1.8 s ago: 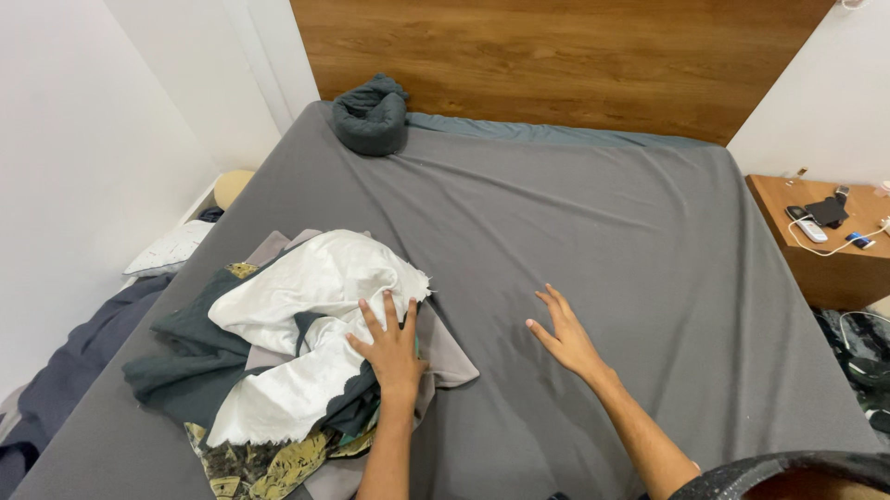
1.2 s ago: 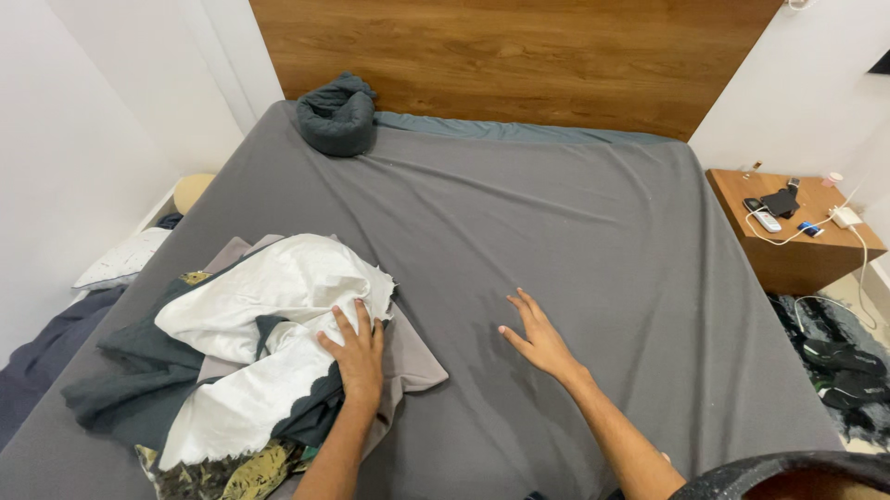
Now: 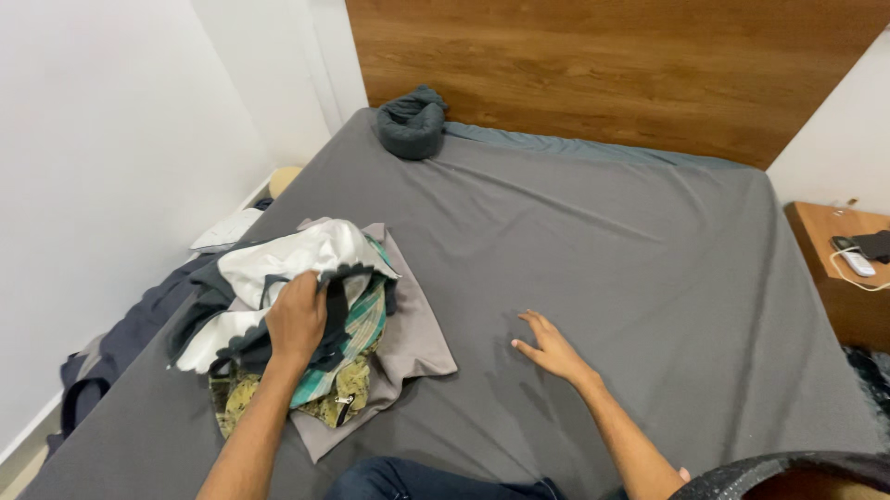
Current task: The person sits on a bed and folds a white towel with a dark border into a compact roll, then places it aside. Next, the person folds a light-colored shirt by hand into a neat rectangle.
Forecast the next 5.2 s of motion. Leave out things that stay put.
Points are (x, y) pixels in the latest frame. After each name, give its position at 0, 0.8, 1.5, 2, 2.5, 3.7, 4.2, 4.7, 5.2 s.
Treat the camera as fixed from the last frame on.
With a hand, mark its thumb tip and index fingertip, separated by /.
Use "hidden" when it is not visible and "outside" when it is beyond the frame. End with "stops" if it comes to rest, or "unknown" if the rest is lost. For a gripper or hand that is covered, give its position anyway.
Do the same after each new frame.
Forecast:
white towel with dark backing: (282, 289) (429, 345) (609, 305) (625, 314) (591, 327) (656, 416) (666, 374) (535, 393) (541, 275)
pile of mixed clothes: (334, 347) (334, 347) (288, 330) (293, 328) (289, 319) stops
left hand: (323, 286)/(317, 280) (578, 372)/(570, 333) (411, 389)/(417, 361) (356, 392)/(372, 374) (535, 386)/(537, 334) (504, 425)/(497, 387) (545, 447)/(554, 420) (382, 393)/(388, 377) (433, 187)/(442, 182)
right hand: (514, 344)/(520, 314) (525, 332)/(520, 327) (689, 303)/(686, 290) (701, 315)/(707, 307) (565, 380)/(577, 352) (793, 375)/(792, 369) (846, 367)/(852, 361) outside/(700, 479) (674, 260)/(668, 264)

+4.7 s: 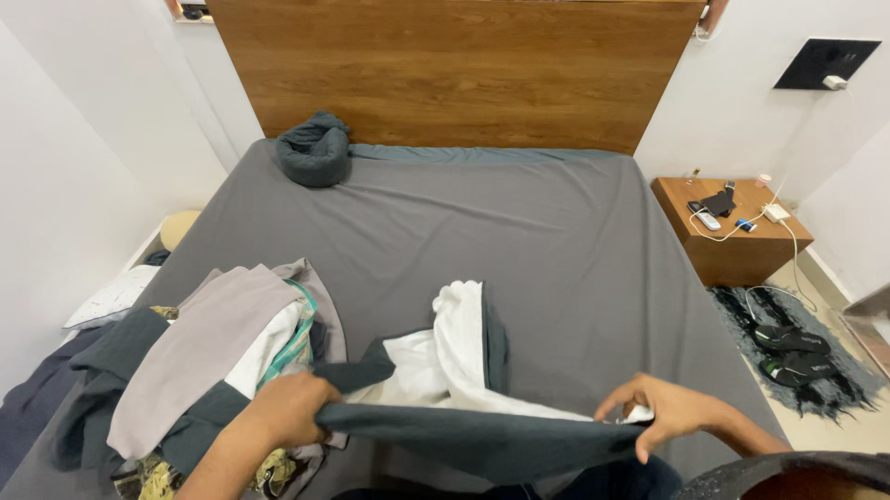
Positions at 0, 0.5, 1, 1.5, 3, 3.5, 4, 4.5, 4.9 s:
white towel with dark backing: (466, 396) (457, 284) (453, 190) (461, 295) (468, 298) (462, 283) (456, 292) (467, 285) (462, 302)
left hand: (323, 434)/(326, 416) (341, 219)/(349, 213) (316, 236)/(327, 226) (360, 404)/(368, 398) (333, 429)/(301, 383) (399, 396)/(362, 371) (367, 404)/(358, 394) (353, 372)/(353, 375) (340, 417)/(338, 414)
right hand: (637, 458)/(607, 432) (563, 249)/(560, 253) (643, 230)/(654, 225) (585, 372)/(576, 352) (615, 397)/(596, 347) (596, 382)/(580, 331) (614, 384)/(577, 337) (627, 356)/(599, 328) (623, 364)/(612, 371)

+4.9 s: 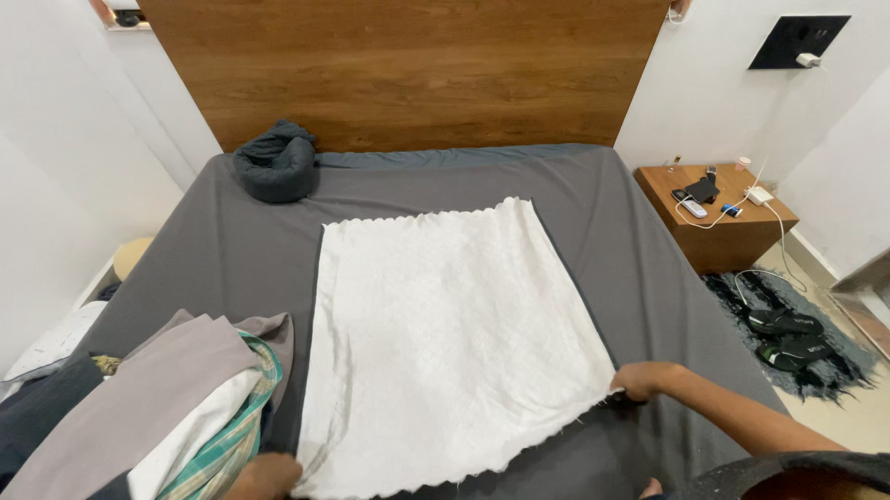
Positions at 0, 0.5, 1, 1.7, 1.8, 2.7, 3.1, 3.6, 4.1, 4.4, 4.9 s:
white towel with dark backing: (445, 333) (449, 193) (467, 293) (465, 291) (463, 292) (465, 292) (465, 291) (460, 301) stops
left hand: (310, 484)/(309, 480) (221, 255)/(220, 253) (316, 422)/(315, 418) (324, 402)/(327, 399) (314, 409)/(316, 406) (327, 402)/(325, 401) (317, 407)/(321, 404) (305, 406)/(303, 411) (317, 391)/(306, 390) (335, 397)/(309, 386) (306, 402)/(297, 398)
right hand: (632, 394)/(620, 401) (680, 209)/(669, 187) (631, 357)/(617, 343) (638, 367)/(627, 358) (643, 374)/(632, 365) (628, 366)/(633, 361) (633, 351)/(628, 350) (637, 351)/(643, 350) (625, 347)/(637, 348) (569, 355)/(585, 329) (432, 436)/(440, 388)

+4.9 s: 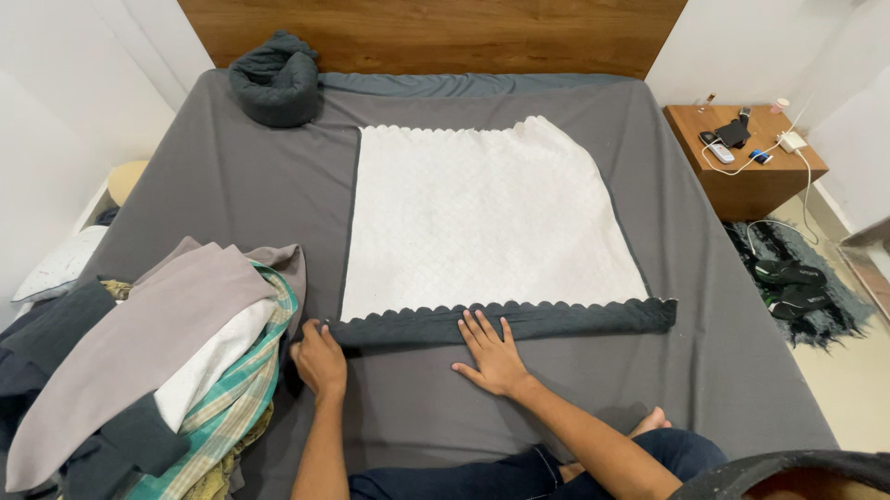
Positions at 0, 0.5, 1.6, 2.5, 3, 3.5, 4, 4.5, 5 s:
left hand: (327, 329)/(317, 324) (438, 360)/(426, 324) (417, 356)/(396, 317) (349, 343)/(369, 320) (351, 330)/(350, 323) (350, 331)/(335, 318) (342, 323)/(328, 321) (340, 317)/(335, 323) (344, 315)/(338, 319)
right hand: (454, 367)/(462, 321) (452, 365)/(458, 321) (610, 334)/(621, 291) (669, 324)/(654, 313) (665, 307)/(660, 311) (667, 311)/(669, 301) (666, 302)/(679, 292) (611, 297)/(624, 277) (482, 364)/(484, 319)

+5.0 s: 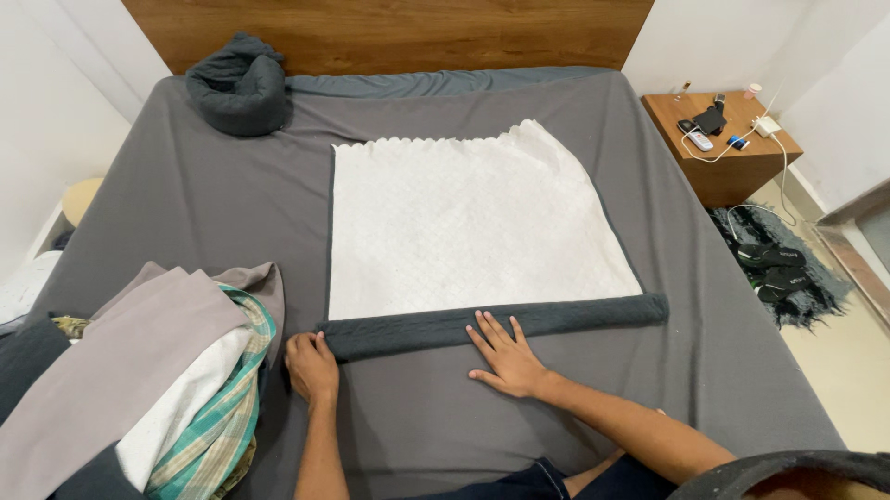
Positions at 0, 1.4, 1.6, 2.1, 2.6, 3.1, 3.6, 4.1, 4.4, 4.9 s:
left hand: (321, 333)/(315, 338) (409, 335)/(400, 310) (432, 350)/(422, 317) (402, 352)/(376, 314) (387, 359)/(361, 318) (359, 351)/(358, 317) (341, 344)/(351, 320) (323, 363)/(335, 343) (317, 340)/(311, 339) (315, 331)/(310, 327)
right hand: (469, 374)/(469, 327) (472, 367)/(468, 325) (470, 368)/(461, 324) (517, 361)/(507, 320) (619, 330)/(610, 296) (640, 321)/(628, 290) (652, 317)/(638, 292) (659, 315)/(652, 307) (649, 299)/(645, 299) (651, 302)/(652, 293)

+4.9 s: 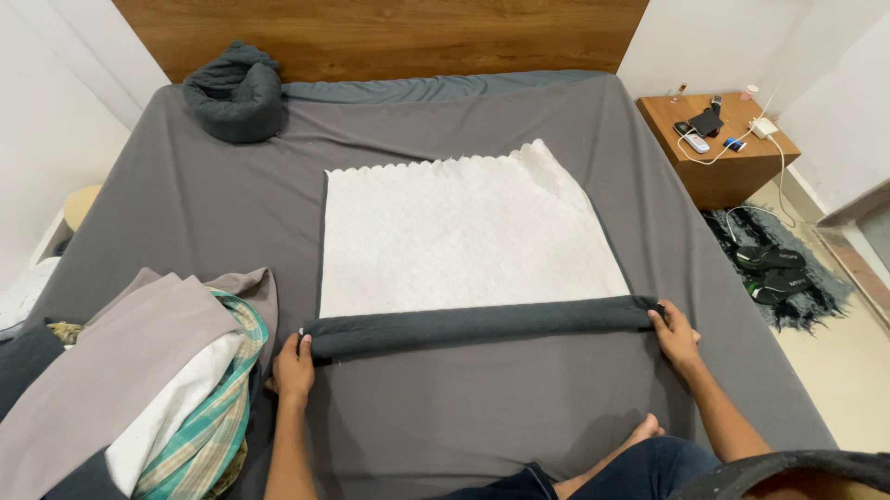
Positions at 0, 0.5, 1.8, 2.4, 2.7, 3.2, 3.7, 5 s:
left hand: (308, 336)/(303, 333) (316, 347)/(298, 351) (417, 351)/(403, 319) (375, 343)/(349, 316) (438, 355)/(422, 322) (436, 354)/(419, 319) (436, 355)/(420, 320) (373, 360)/(330, 320)
right hand: (644, 306)/(646, 298) (633, 312)/(649, 309) (500, 359)/(504, 303) (455, 375)/(466, 324) (451, 369)/(461, 322) (493, 360)/(490, 317) (601, 331)/(608, 292) (501, 358)/(492, 318)

